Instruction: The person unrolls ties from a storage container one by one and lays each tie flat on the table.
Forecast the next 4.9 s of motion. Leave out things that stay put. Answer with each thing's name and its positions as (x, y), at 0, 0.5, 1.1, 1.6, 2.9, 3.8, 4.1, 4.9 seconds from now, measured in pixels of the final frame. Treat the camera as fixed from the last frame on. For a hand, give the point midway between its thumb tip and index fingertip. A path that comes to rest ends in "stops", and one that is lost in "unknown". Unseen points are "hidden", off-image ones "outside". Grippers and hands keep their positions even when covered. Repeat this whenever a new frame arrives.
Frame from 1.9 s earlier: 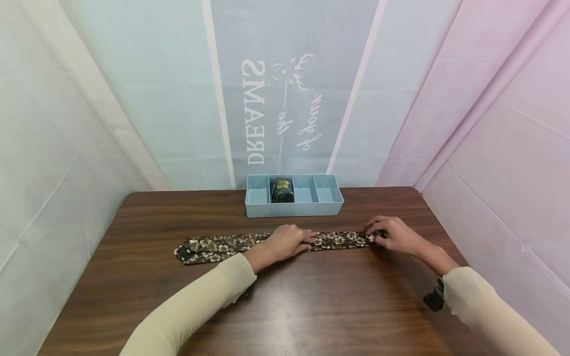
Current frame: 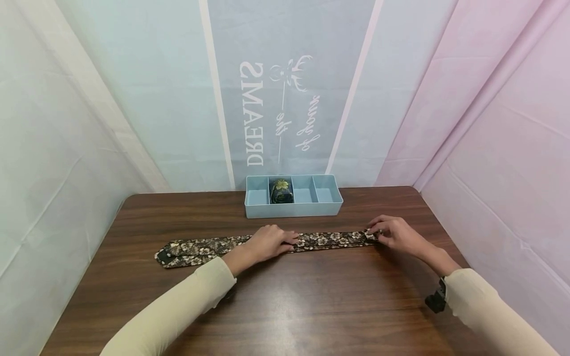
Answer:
left hand: (301, 246) (303, 247) (317, 243) (317, 246) (305, 247) (298, 247) (298, 248) (289, 245)
right hand: (379, 236) (374, 237) (375, 237) (376, 235) (381, 236) (390, 235) stops

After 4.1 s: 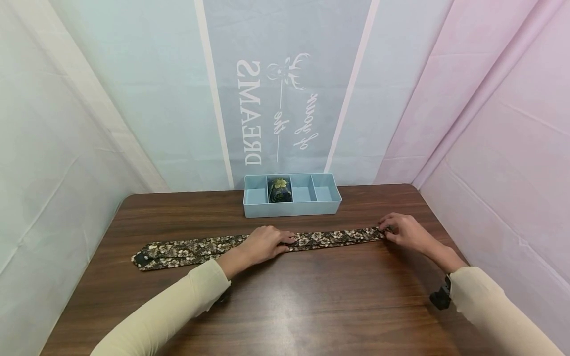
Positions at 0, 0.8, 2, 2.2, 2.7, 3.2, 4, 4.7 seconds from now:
left hand: (297, 246) (288, 244) (217, 234) (200, 237) (169, 245) (160, 253) stops

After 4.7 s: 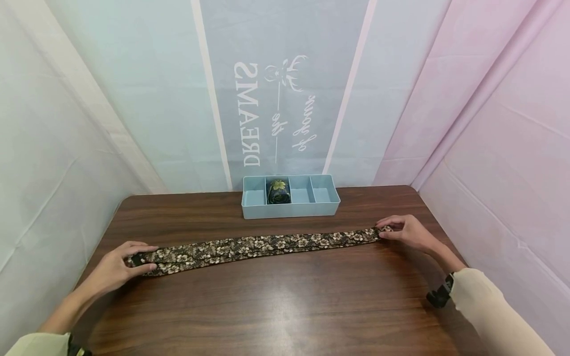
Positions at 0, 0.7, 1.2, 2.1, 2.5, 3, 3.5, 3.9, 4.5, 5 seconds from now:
brown floral tie: (262, 245) (262, 246) (263, 244) (273, 228) stops
left hand: (157, 260) (157, 257) (157, 248) (165, 223) (166, 223) (172, 228) (174, 232) (173, 233) (182, 216) (203, 201)
right hand: (384, 232) (385, 230) (388, 227) (395, 215) (395, 215) (391, 217) (390, 219) (390, 219) (394, 209) (386, 197)

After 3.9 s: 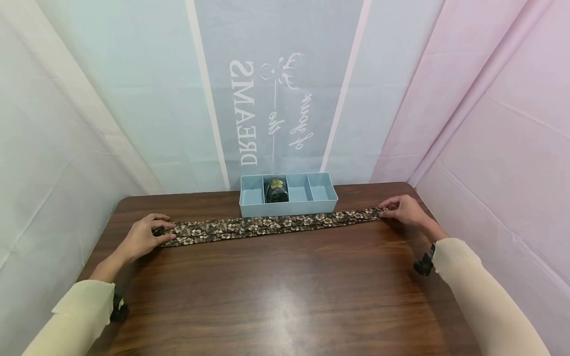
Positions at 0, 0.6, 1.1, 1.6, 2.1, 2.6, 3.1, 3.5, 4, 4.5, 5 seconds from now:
left hand: (175, 234) (183, 217) (204, 201) (229, 192) (247, 189) (262, 190) (268, 188) (269, 189) unknown
right hand: (385, 213) (388, 203) (381, 191) (368, 183) (351, 182) (332, 182) (315, 185) (300, 186) (283, 187) (275, 191) (275, 191)

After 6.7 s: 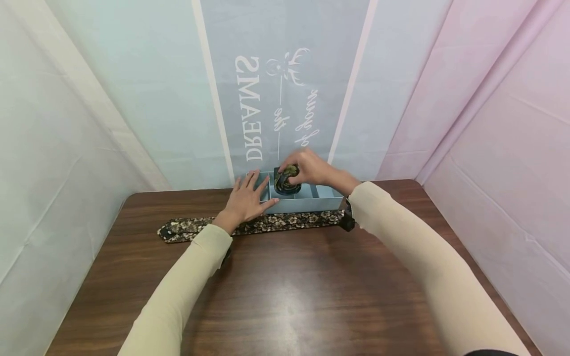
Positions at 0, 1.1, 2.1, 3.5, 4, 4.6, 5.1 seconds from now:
navy tie with green flowers: (288, 179) (298, 210) (314, 237) stops
right hand: (287, 176) (297, 209) (314, 234) (317, 239) stops

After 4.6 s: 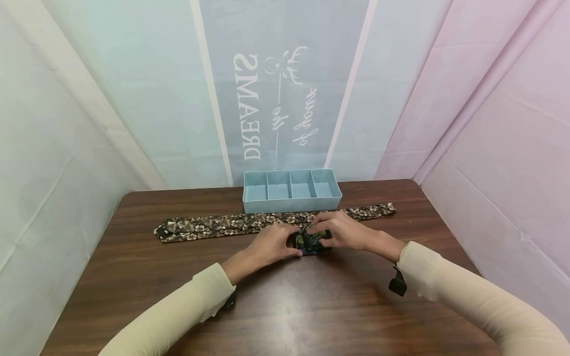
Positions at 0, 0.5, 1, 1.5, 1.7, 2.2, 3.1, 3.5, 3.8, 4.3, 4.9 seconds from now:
navy tie with green flowers: (313, 241) (313, 240) (315, 240) (318, 240) (318, 241) (318, 242) (316, 243) (318, 243) (318, 242) (322, 242) (325, 242)
left hand: (306, 243) (306, 250) (306, 250) (305, 250) (305, 251) (301, 251) (290, 254) (292, 252) (305, 246) (321, 245) (321, 249)
right hand: (318, 239) (319, 239) (320, 242) (322, 237) (327, 237) (336, 237) (344, 235) (348, 235) (342, 233) stops

